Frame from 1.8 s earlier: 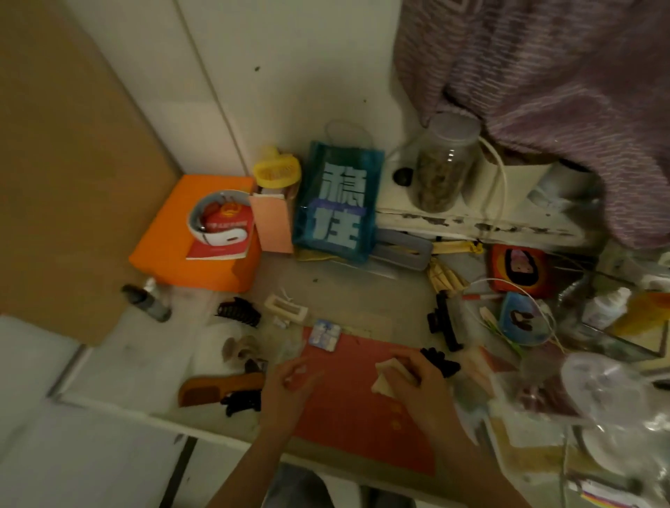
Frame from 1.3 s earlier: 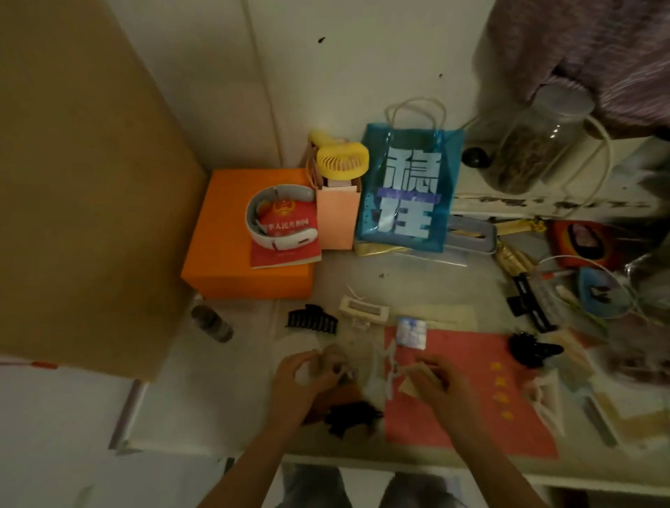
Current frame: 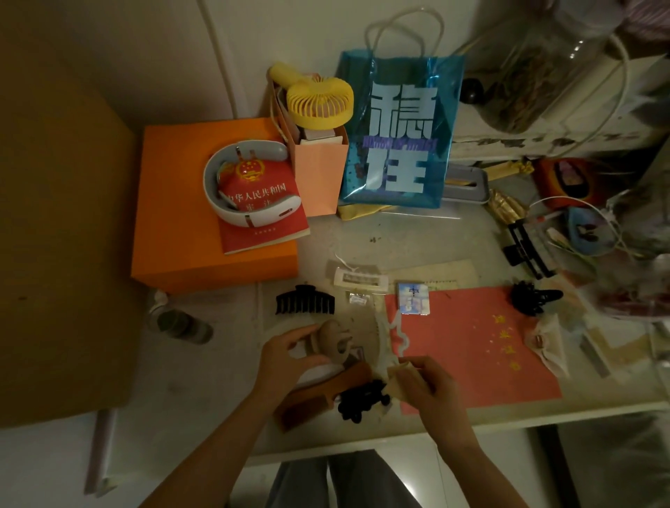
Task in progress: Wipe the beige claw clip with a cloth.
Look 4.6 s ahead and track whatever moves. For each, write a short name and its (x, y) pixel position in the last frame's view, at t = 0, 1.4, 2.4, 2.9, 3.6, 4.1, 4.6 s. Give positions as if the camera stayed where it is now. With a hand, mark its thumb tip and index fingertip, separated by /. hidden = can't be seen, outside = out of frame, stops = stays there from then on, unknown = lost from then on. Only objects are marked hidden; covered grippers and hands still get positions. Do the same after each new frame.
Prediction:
beige claw clip: (334, 341) (445, 157) hidden hidden hidden hidden hidden
small cream cloth: (401, 381) (548, 136) outside hidden hidden hidden hidden
left hand: (328, 357)/(319, 324) (426, 233)/(410, 55) unknown
right hand: (398, 369)/(396, 366) (518, 112)/(506, 109) outside unknown

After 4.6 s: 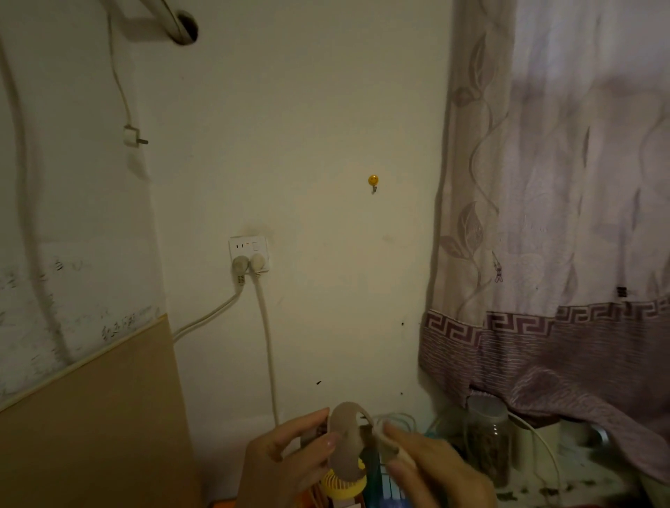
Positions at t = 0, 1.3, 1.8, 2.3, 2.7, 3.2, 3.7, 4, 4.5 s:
beige claw clip: (349, 440) (352, 397) (356, 422) (354, 437) (353, 433) (364, 412) (356, 412) (360, 427) (362, 430)
small cream cloth: (388, 444) hidden (415, 399) (397, 414) (396, 419) (408, 424) (410, 424) (399, 403) (411, 407)
left hand: (337, 448)/(336, 421) (329, 400)/(325, 373) (337, 411)/(338, 388) (348, 427)/(349, 388) (356, 427)/(354, 370) (366, 408)/(345, 353) (348, 426)/(338, 382) (355, 432)/(345, 384) (353, 437)/(343, 385)

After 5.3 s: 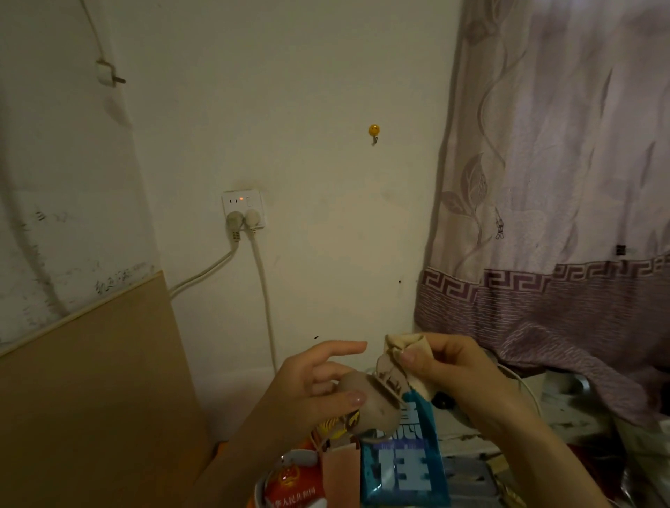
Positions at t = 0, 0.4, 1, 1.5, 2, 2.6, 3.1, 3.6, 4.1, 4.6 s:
beige claw clip: (372, 401) (369, 399) (374, 377) (368, 382) (354, 386) (369, 407) (379, 428) (379, 407) (366, 405) (367, 403)
small cream cloth: (411, 360) (414, 372) (417, 366) (409, 377) (425, 382) (407, 399) (416, 401) (421, 398) (440, 399) (418, 406)
left hand: (364, 398)/(365, 347) (368, 383)/(361, 340) (372, 383)/(364, 351) (367, 393)/(366, 370) (342, 385)/(344, 362) (350, 403)/(359, 381) (368, 397)/(373, 387) (404, 413)/(381, 389) (350, 407)/(347, 387) (353, 415)/(347, 388)
right hand: (402, 353)/(384, 356) (398, 369)/(385, 365) (394, 361)/(397, 352) (385, 373)/(388, 362) (425, 369)/(411, 393) (401, 402)/(386, 391) (399, 401)/(398, 384) (404, 399)/(407, 376) (434, 383)/(428, 384) (401, 399)/(402, 386)

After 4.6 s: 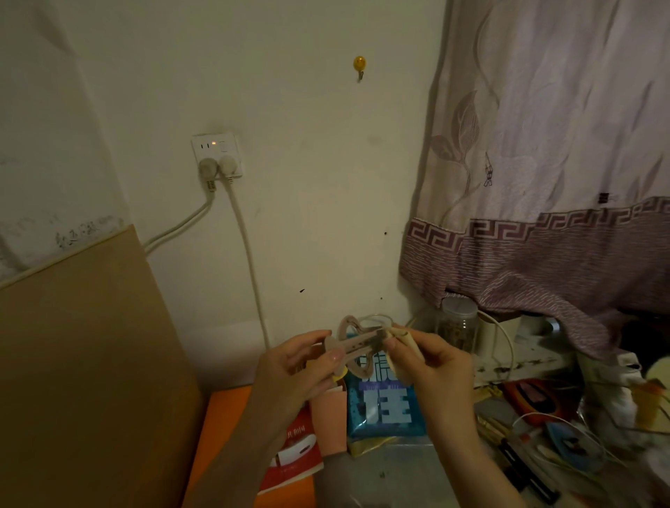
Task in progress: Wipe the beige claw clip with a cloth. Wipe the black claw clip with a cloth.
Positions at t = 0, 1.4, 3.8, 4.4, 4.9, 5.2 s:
beige claw clip: (353, 346) (487, 468) (495, 491) (492, 478) stops
small cream cloth: (403, 347) (574, 478) (577, 495) outside outside outside
left hand: (339, 357)/(333, 333) (483, 462)/(476, 441) outside/(482, 489) outside outside outside
right hand: (387, 341)/(388, 329) (561, 457)/(553, 458) (567, 488)/(561, 475) outside/(469, 497) outside outside

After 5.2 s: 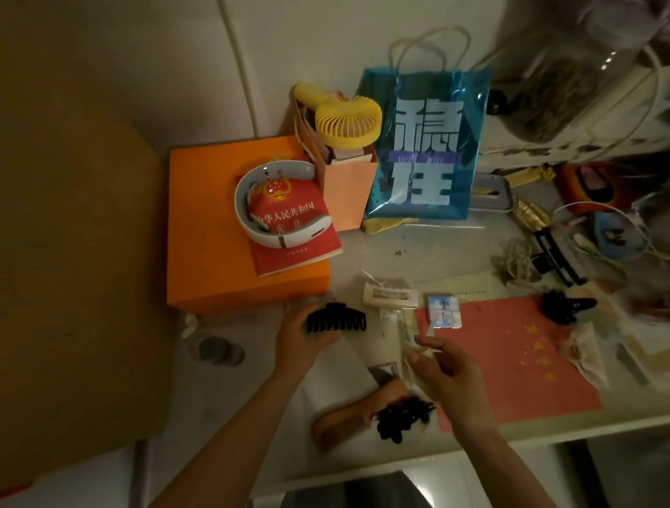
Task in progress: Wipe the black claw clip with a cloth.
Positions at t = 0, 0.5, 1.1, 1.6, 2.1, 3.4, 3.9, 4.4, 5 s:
long black claw clip: (336, 318) (335, 318) (340, 313) (386, 261) (455, 170) hidden hidden hidden hidden
small cream cloth: (421, 363) (417, 376) (419, 373) (469, 297) (597, 161) hidden hidden hidden hidden
left hand: (338, 335)/(327, 306) (326, 327)/(320, 308) (330, 331)/(321, 313) (368, 293)/(365, 266) (461, 242)/(421, 176) unknown
right hand: (406, 354)/(410, 341) (404, 362)/(407, 350) (416, 360)/(409, 353) (475, 273)/(467, 266) (663, 88)/(562, 112) unknown

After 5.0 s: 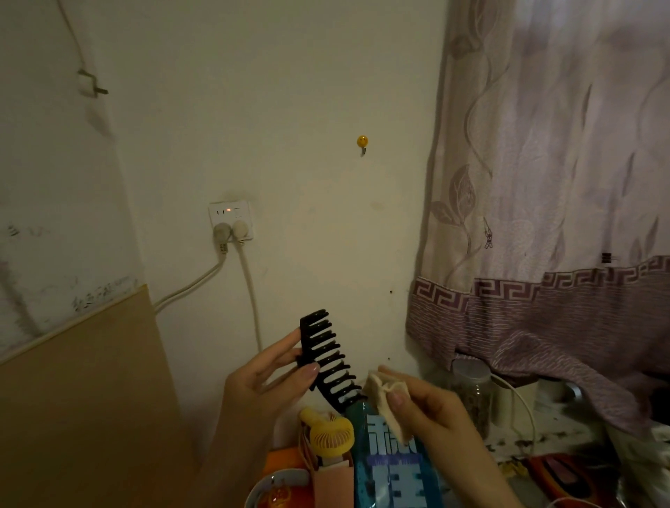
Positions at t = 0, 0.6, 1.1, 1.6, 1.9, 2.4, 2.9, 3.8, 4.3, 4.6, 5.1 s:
long black claw clip: (327, 360) (343, 374) (319, 353) (354, 376) (351, 376) (342, 384) (333, 395) (335, 401) (333, 409) (332, 413) (334, 420)
small cream cloth: (389, 402) (358, 360) (363, 405) (376, 366) (377, 383) (365, 392) (363, 399) (358, 422) (383, 399) (361, 405) (378, 385)
left hand: (313, 375)/(306, 333) (336, 391)/(328, 343) (307, 368)/(299, 326) (336, 386)/(336, 345) (331, 380)/(335, 342) (350, 366)/(341, 347) (343, 363)/(337, 350) (326, 369)/(329, 356) (330, 382)/(322, 364) (331, 387)/(328, 370) (335, 393)/(333, 371)
right hand: (387, 393)/(367, 379) (350, 353)/(351, 325) (353, 400)/(350, 370) (375, 352)/(357, 347) (372, 368)/(352, 358) (354, 382)/(354, 353) (357, 392)/(354, 365) (349, 411)/(336, 400) (381, 390)/(371, 375) (359, 397)/(352, 370) (379, 377)/(368, 358)

